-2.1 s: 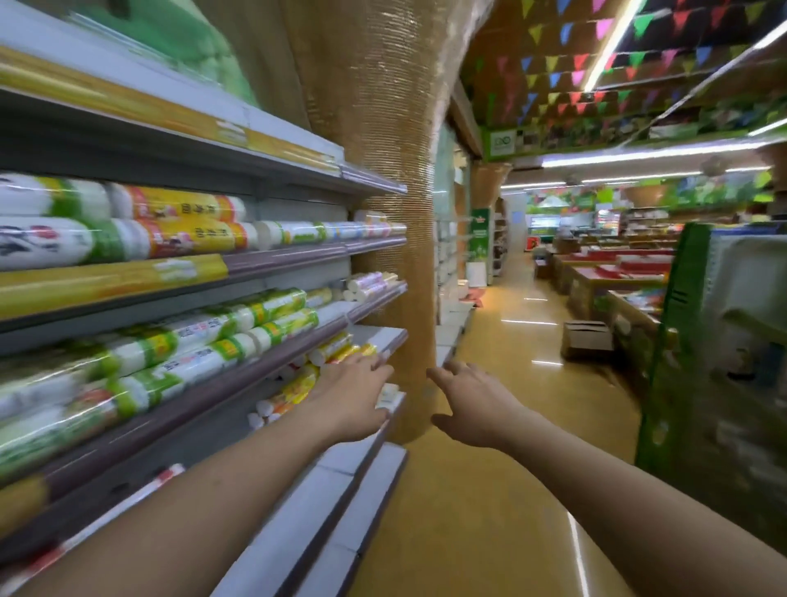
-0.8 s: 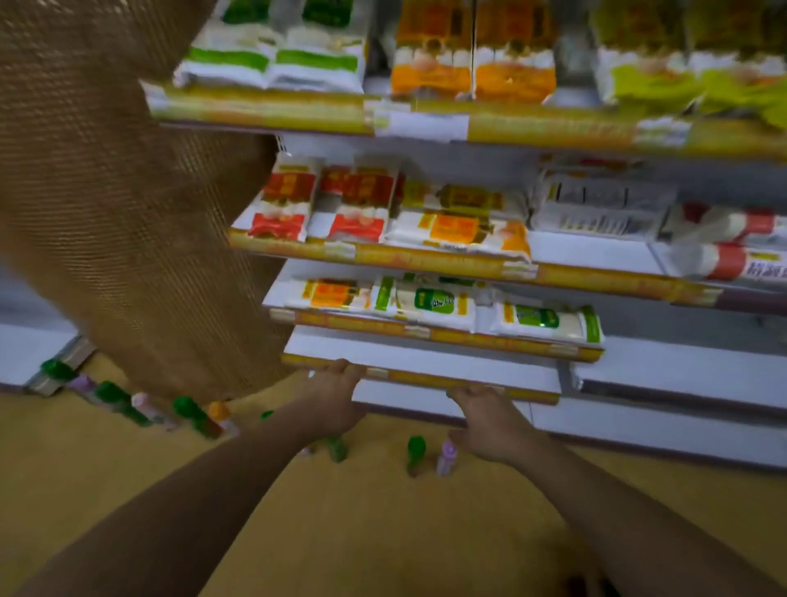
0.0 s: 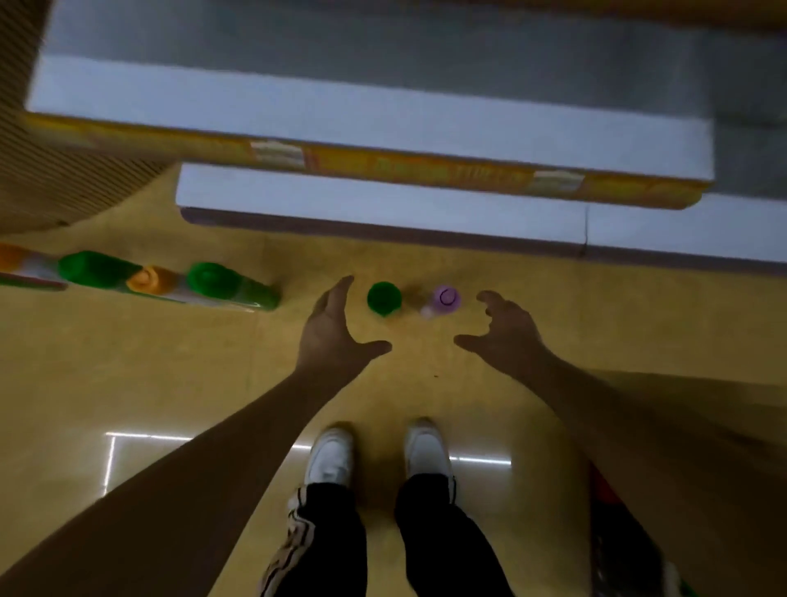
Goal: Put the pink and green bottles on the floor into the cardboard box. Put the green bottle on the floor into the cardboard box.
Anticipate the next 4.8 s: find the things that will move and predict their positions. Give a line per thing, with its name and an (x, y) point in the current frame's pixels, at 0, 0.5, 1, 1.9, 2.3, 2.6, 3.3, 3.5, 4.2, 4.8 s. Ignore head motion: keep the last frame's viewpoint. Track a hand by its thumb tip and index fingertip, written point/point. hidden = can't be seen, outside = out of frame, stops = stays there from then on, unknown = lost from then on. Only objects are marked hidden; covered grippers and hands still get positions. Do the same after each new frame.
green spray can: (384, 299) (387, 303) outside hidden hidden hidden outside outside outside outside
purple-capped spray can: (443, 300) (455, 308) outside hidden hidden hidden outside outside outside outside
left hand: (391, 348)/(349, 280) (404, 328)/(385, 293) outside unknown
right hand: (451, 342)/(477, 298) (441, 319)/(455, 300) outside unknown

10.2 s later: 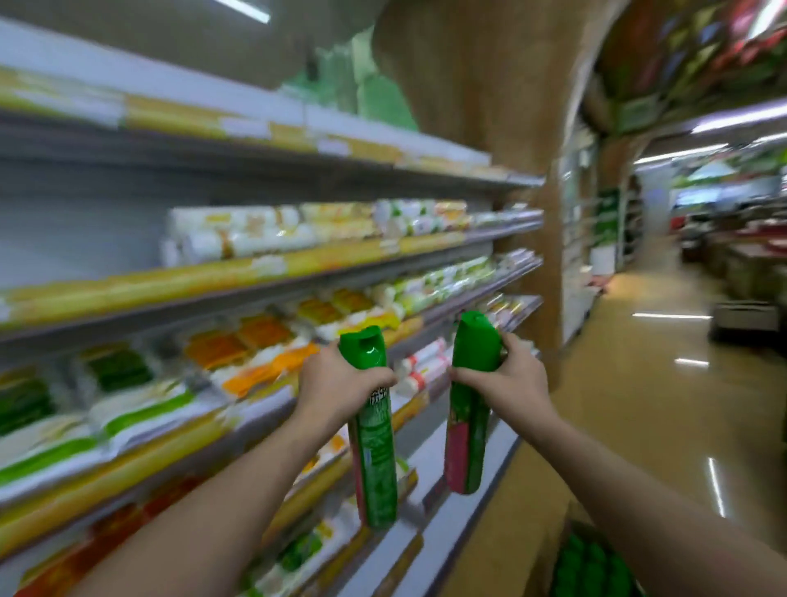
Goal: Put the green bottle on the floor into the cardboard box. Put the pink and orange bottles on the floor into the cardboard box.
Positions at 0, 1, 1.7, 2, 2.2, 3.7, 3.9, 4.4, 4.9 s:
green spray can: (371, 425) (555, 297) (594, 374) (591, 414) (589, 441) (582, 538) (583, 537) (583, 532) (580, 531)
green spray can: (470, 401) (612, 297) (636, 372) (628, 415) (620, 446) (596, 540) stops
left hand: (396, 373)/(368, 367) (582, 264)/(565, 263) (616, 366)/(600, 358) (606, 412)/(593, 404) (603, 441)/(591, 433) (584, 540)/(578, 532) (584, 538)/(578, 532) (578, 530)/(579, 529) (580, 505)/(584, 497)
right hand: (448, 371)/(477, 342) (595, 263)/(627, 253) (622, 361)/(645, 354) (617, 411)/(638, 407) (610, 444)/(628, 444) (591, 541)/(602, 540) (590, 539)/(600, 538) (588, 538)/(602, 529) (602, 513)/(615, 499)

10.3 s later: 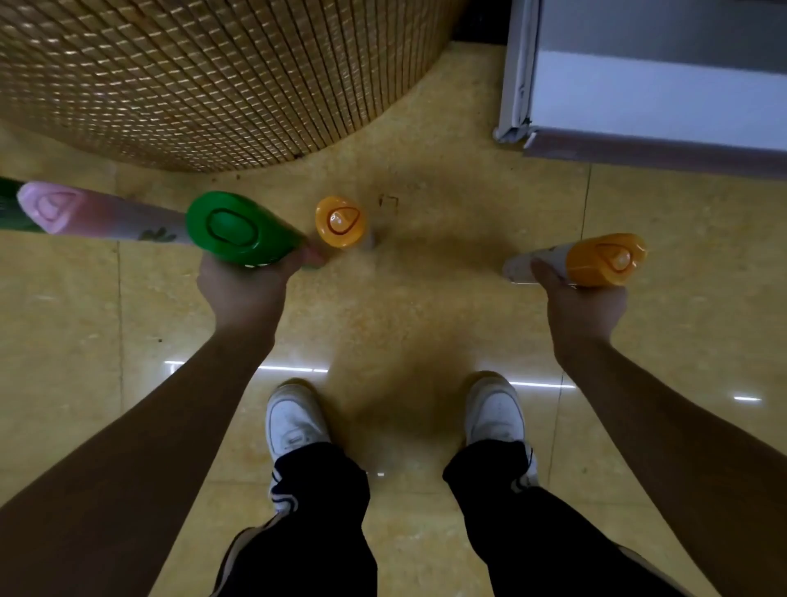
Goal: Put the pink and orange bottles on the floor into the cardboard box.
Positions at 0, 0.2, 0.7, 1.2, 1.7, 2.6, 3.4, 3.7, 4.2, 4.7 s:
green spray can: (248, 233) (226, 235) hidden hidden hidden hidden hidden hidden outside outside
orange-capped spray can: (575, 262) (599, 262) hidden hidden hidden hidden hidden outside outside outside
left hand: (316, 248)/(268, 223) (321, 265)/(249, 238) unknown
right hand: (535, 260)/(562, 263) (546, 267)/(578, 268) unknown

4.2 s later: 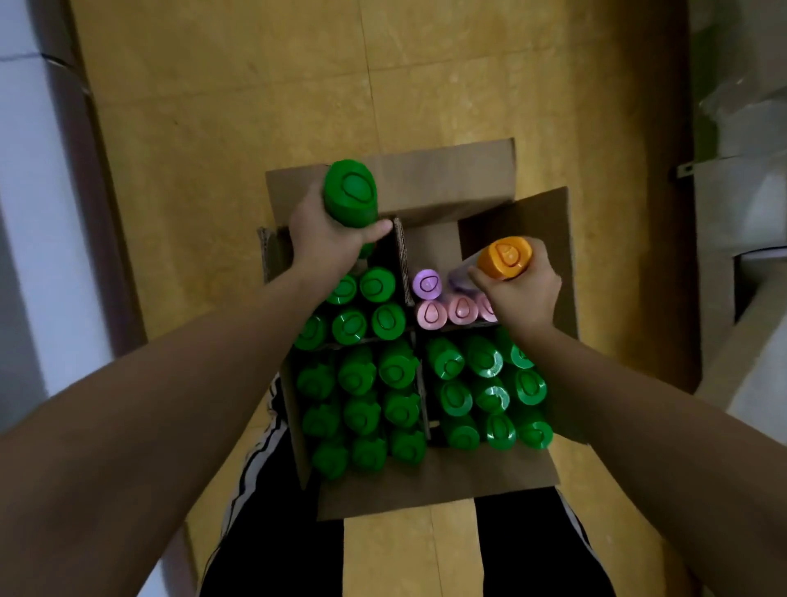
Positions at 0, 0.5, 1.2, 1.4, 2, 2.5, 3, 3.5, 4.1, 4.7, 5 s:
green spray can: (352, 201) (380, 237) (381, 241) (382, 241) (387, 258) (387, 258) hidden hidden hidden hidden hidden
orange-capped spray can: (494, 263) (455, 282) (453, 281) (454, 278) outside hidden hidden hidden hidden hidden hidden
left hand: (391, 223)/(345, 186) (405, 258)/(375, 225) (407, 265)/(365, 224) (407, 260)/(362, 212) unknown
right hand: (470, 271)/(505, 245) (439, 295)/(459, 265) (436, 301)/(458, 262) (433, 295)/(461, 245) unknown

